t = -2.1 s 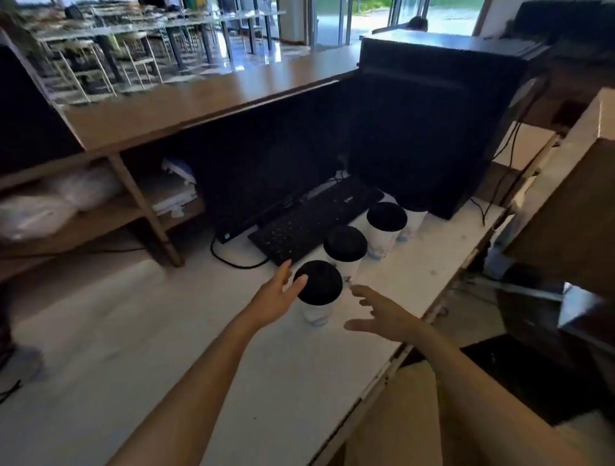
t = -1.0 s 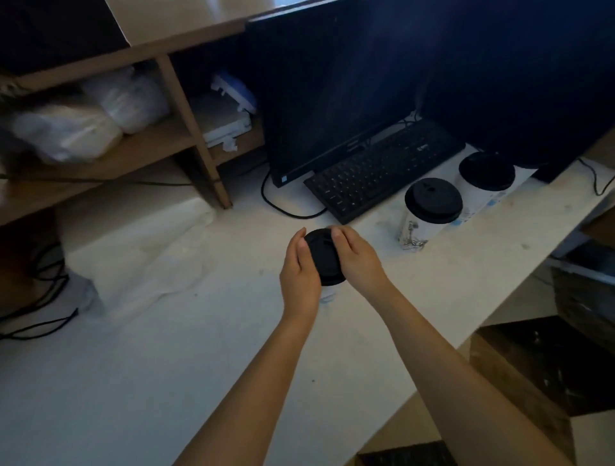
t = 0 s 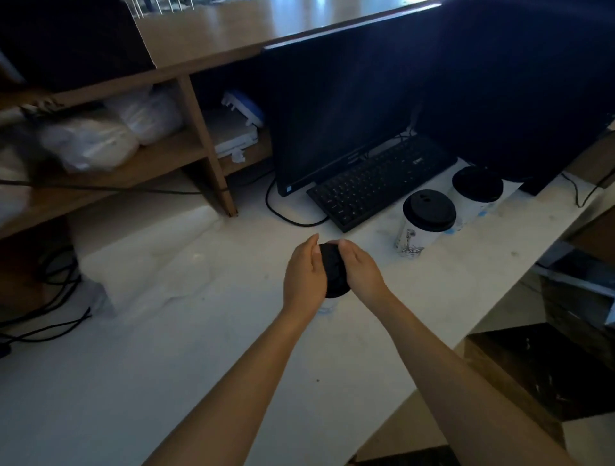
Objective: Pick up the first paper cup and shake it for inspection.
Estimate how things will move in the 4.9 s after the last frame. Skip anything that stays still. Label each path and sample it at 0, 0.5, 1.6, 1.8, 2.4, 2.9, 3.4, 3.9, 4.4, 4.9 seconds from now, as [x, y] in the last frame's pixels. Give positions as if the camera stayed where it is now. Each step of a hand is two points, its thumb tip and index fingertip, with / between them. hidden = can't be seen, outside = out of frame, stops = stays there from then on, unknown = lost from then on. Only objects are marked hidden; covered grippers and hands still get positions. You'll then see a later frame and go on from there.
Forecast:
white paper cup with black lid: [332, 277] [329, 280] [335, 288] [334, 286] [331, 283] [353, 230] [449, 89] [507, 63] [486, 90] [522, 37]
left hand: [313, 242]/[316, 233] [321, 245]/[323, 232] [368, 281]/[359, 261] [368, 257]/[351, 229] [359, 262]/[343, 253] [397, 188]/[361, 140] [482, 41]/outside [468, 78]/outside [469, 43]/[442, 50] [534, 71]/outside
right hand: [342, 241]/[323, 246] [348, 245]/[327, 247] [310, 304]/[332, 269] [310, 309]/[335, 267] [308, 305]/[330, 268] [332, 260]/[359, 212] [504, 45]/[483, 66] [578, 29]/[537, 52] [545, 100]/[570, 4] outside/[516, 49]

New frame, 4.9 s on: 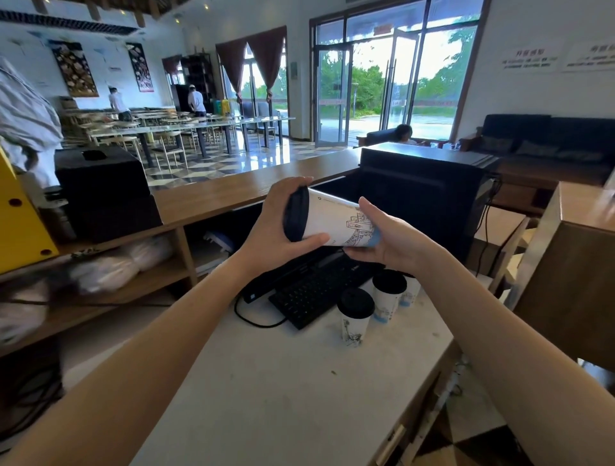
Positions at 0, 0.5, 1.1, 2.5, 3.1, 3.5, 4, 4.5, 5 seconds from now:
white paper cup with black lid: [330, 219] [325, 223] [322, 212] [328, 220] [320, 216] [317, 213] [331, 205] [325, 192] [236, 260]
left hand: [327, 234]/[311, 177] [295, 192]/[307, 214] [311, 236]/[295, 179] [335, 244]/[317, 225] [288, 226]/[332, 236] [300, 193]/[315, 209] [336, 200]/[327, 182] [328, 191]/[323, 171] [233, 266]/[228, 241]
right hand: [355, 201]/[344, 217] [345, 236]/[354, 202] [362, 203]/[344, 210] [311, 204]/[337, 191] [320, 207]/[336, 181] [340, 207]/[342, 199] [336, 228]/[329, 201] [321, 216]/[327, 186] [237, 284]/[245, 253]

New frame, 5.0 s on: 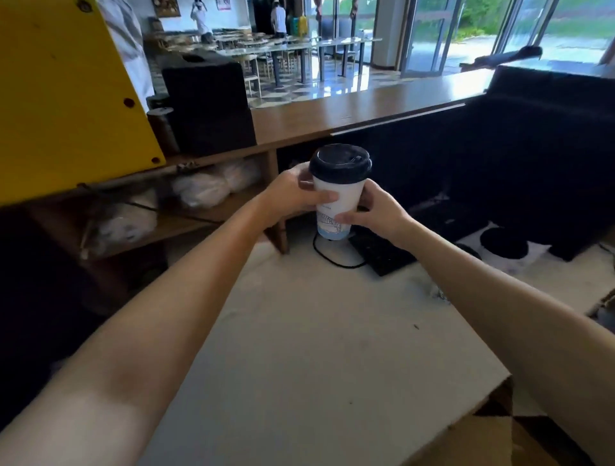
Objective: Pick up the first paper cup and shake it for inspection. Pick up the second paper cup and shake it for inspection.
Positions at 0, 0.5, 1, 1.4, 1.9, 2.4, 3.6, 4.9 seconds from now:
white paper cup with black lid: [338, 191] [295, 282] [295, 291] stops
white paper cup with black lid: [456, 261] [456, 261] [456, 261] [456, 261] [456, 261] [454, 270] [420, 290] [412, 299]
left hand: [337, 198]/[330, 169] [294, 295]/[286, 266] [294, 310]/[285, 281] [311, 317]/[306, 302] [421, 280]/[407, 265] [430, 245]/[429, 249] [403, 269]/[406, 266] [405, 265]/[393, 260]
right hand: [335, 219]/[344, 186] [300, 306]/[301, 274] [302, 320]/[306, 289] [349, 307]/[355, 287] [457, 302]/[463, 285] [482, 272]/[470, 268] [423, 267]/[409, 269] [431, 283]/[416, 276]

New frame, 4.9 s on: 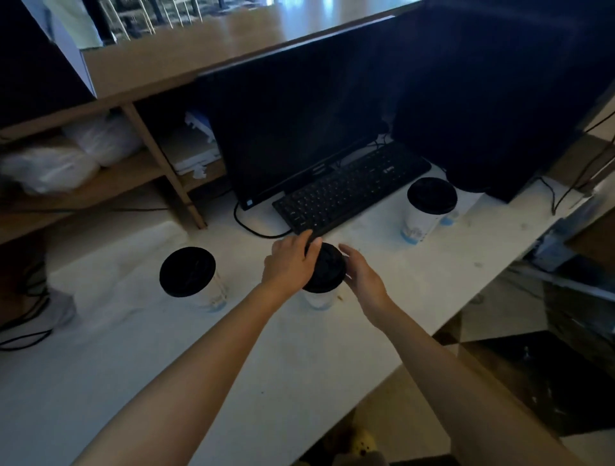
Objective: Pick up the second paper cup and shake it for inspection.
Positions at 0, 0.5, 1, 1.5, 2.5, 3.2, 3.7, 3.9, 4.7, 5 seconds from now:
white paper cup with black lid: [323, 276] [332, 274] [321, 278] [319, 283] [334, 90] [349, 68] [347, 86] [351, 66] [351, 93] [354, 84]
left hand: [316, 237]/[308, 230] [346, 254]/[332, 246] [351, 245]/[349, 229] [334, 250]/[331, 238] outside/[324, 51] [333, 108]/outside [315, 48]/[318, 63] [331, 59]/[300, 21] [314, 98]/[300, 63] [330, 132]/[302, 84]
right hand: [346, 255]/[334, 245] [307, 301]/[313, 261] [297, 295]/[319, 263] [305, 308]/[310, 262] [348, 144]/[370, 62] [399, 21]/[371, 76] [384, 100]/[397, 30] [431, 8]/[387, 45] [397, 85]/[392, 51] [403, 52]/[377, 42]

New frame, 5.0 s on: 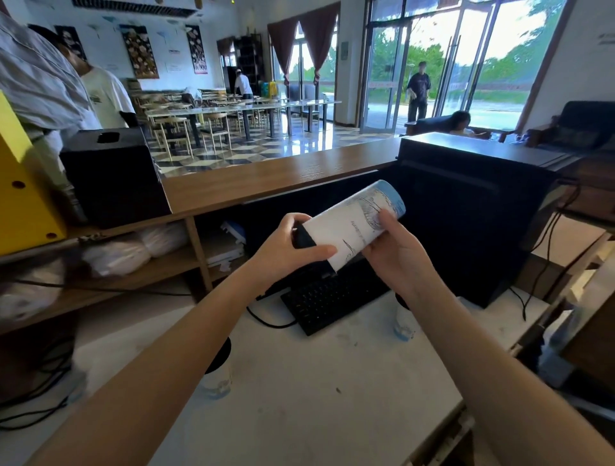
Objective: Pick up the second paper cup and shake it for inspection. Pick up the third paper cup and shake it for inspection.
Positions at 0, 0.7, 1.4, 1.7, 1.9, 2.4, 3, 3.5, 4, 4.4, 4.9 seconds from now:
white paper cup with black lid: [350, 225] [357, 207] [354, 211] [343, 203] [348, 193] [337, 159] [272, 325] [268, 342] stops
left hand: [336, 252]/[318, 221] [364, 229]/[345, 201] [330, 216]/[362, 228] [327, 181]/[343, 201] [348, 175]/[356, 184] [344, 171]/[337, 142] [276, 335]/[259, 311] [270, 358]/[256, 334] [305, 346]/[301, 358] [382, 305]/[374, 307] [400, 285]/[398, 290]
right hand: [377, 212]/[362, 204] [346, 199]/[359, 184] [345, 190]/[369, 176] [358, 228]/[363, 188] [368, 187]/[371, 182] [339, 189]/[339, 161] [282, 349]/[278, 324] [276, 366]/[273, 338] [356, 331]/[363, 328] [417, 328]/[432, 315] [406, 318]/[413, 299]

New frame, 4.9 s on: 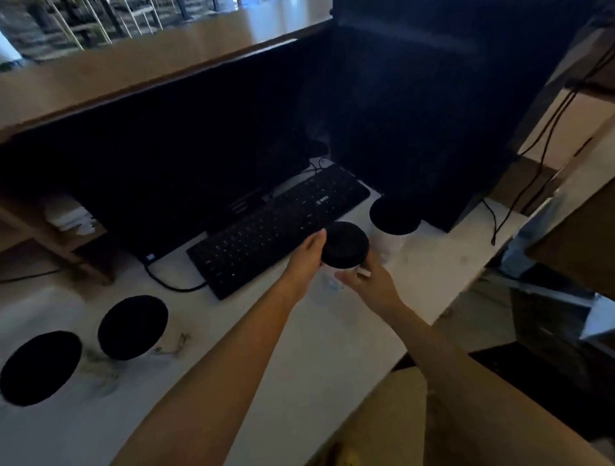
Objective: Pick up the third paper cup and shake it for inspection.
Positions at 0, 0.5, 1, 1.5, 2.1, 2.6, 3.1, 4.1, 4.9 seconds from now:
white paper cup with black lid: [342, 255] [307, 284] [306, 283] [295, 293] [300, 292] [307, 299] [310, 296] [300, 293] [292, 104]
left hand: [327, 230]/[331, 232] [287, 251]/[290, 244] [286, 251]/[299, 246] [269, 243]/[280, 241] [284, 258]/[294, 251] [318, 262]/[316, 257] [328, 263]/[320, 237] [320, 264]/[319, 247] outside/[294, 54]
right hand: [337, 272]/[349, 242] [334, 256]/[320, 249] [319, 248]/[304, 258] [322, 256]/[317, 256] [309, 251]/[293, 258] [294, 325]/[302, 276] [286, 314]/[311, 275] [279, 314]/[299, 274] [303, 165]/[332, 81]

